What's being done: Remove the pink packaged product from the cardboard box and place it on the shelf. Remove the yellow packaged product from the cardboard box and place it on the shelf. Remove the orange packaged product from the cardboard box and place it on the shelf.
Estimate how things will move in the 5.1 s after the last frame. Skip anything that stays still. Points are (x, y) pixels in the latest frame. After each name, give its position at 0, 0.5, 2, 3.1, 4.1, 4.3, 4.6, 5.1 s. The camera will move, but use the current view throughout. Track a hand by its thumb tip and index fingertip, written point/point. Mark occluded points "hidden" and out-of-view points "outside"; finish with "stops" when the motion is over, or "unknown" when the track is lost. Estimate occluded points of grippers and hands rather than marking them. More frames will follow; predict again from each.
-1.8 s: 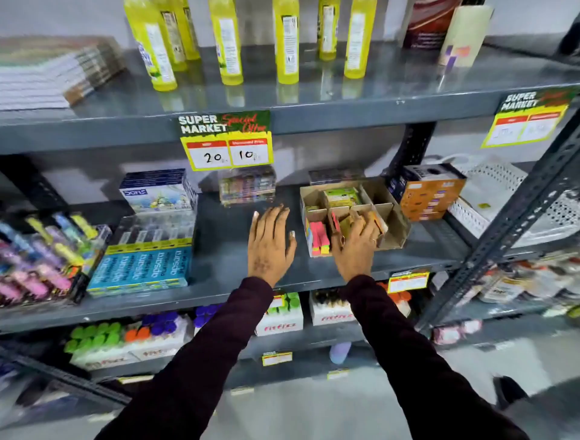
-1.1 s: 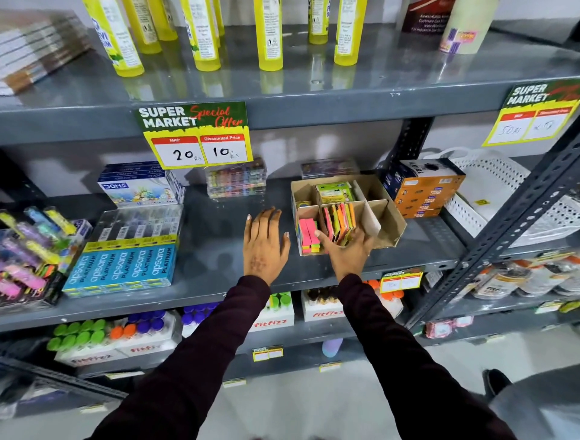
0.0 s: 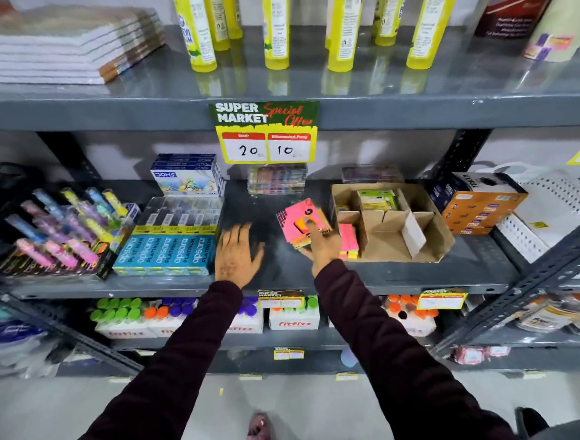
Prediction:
pink sticky note pack: (300, 220) (305, 231) (255, 218) stops
orange sticky note pack: hidden hidden hidden (289, 233) (257, 243) stops
left hand: (261, 244)/(247, 226) (259, 297)/(250, 243) (259, 297)/(248, 243) (237, 306)/(234, 264) (239, 304)/(234, 261) (239, 305)/(233, 263) (238, 292)/(236, 265) (238, 299)/(233, 261)
right hand: (303, 216)/(310, 221) (293, 236)/(315, 227) (287, 230)/(304, 216) (291, 235)/(312, 222) (297, 247)/(315, 228) (296, 243)/(312, 221) (249, 224)/(270, 196) (291, 239)/(315, 217)

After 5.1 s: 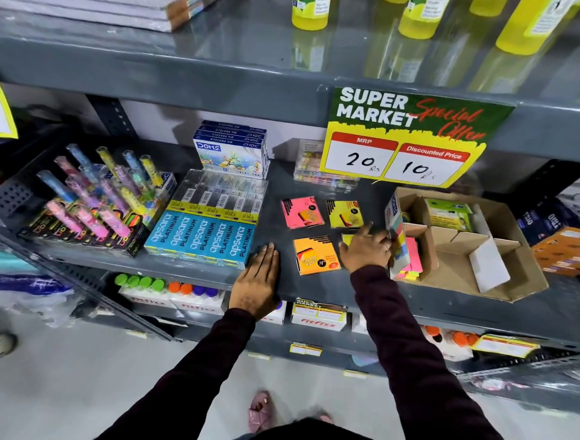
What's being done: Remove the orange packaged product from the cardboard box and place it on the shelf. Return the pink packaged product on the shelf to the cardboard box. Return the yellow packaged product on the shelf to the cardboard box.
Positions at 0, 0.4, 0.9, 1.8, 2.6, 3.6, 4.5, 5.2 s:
yellow sticky note pack: (344, 214) (344, 215) (345, 215) (348, 216) (348, 216) (348, 216) (448, 249) (455, 269)
orange sticky note pack: (316, 255) (316, 255) (316, 255) (316, 255) (365, 249) (451, 271) hidden hidden
right hand: (340, 244)/(371, 224) (335, 235)/(371, 204) (334, 232)/(370, 210) (334, 251)/(368, 236) (353, 261)/(394, 240) (383, 217)/(389, 220) (425, 253)/(477, 248) (415, 224)/(425, 225)

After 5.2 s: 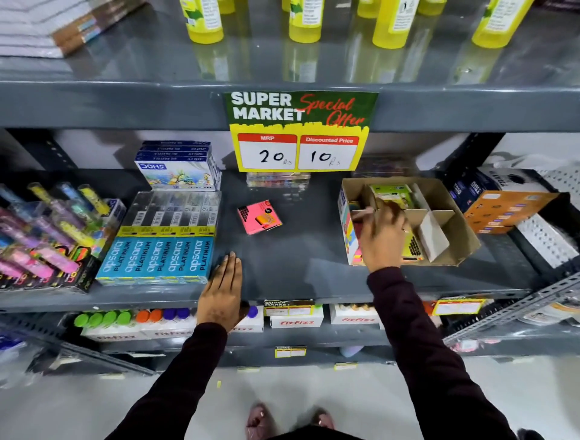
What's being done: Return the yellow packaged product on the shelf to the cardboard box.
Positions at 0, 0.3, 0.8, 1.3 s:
pink sticky note pack: (259, 217) (258, 216) (274, 218) (399, 233)
left hand: (238, 316)/(235, 267) (242, 306)/(237, 270) (242, 313)/(237, 268) (249, 322)/(236, 267)
right hand: (359, 210)/(370, 209) (252, 231)/(280, 212) (271, 237)/(294, 215) (385, 241)/(400, 232)

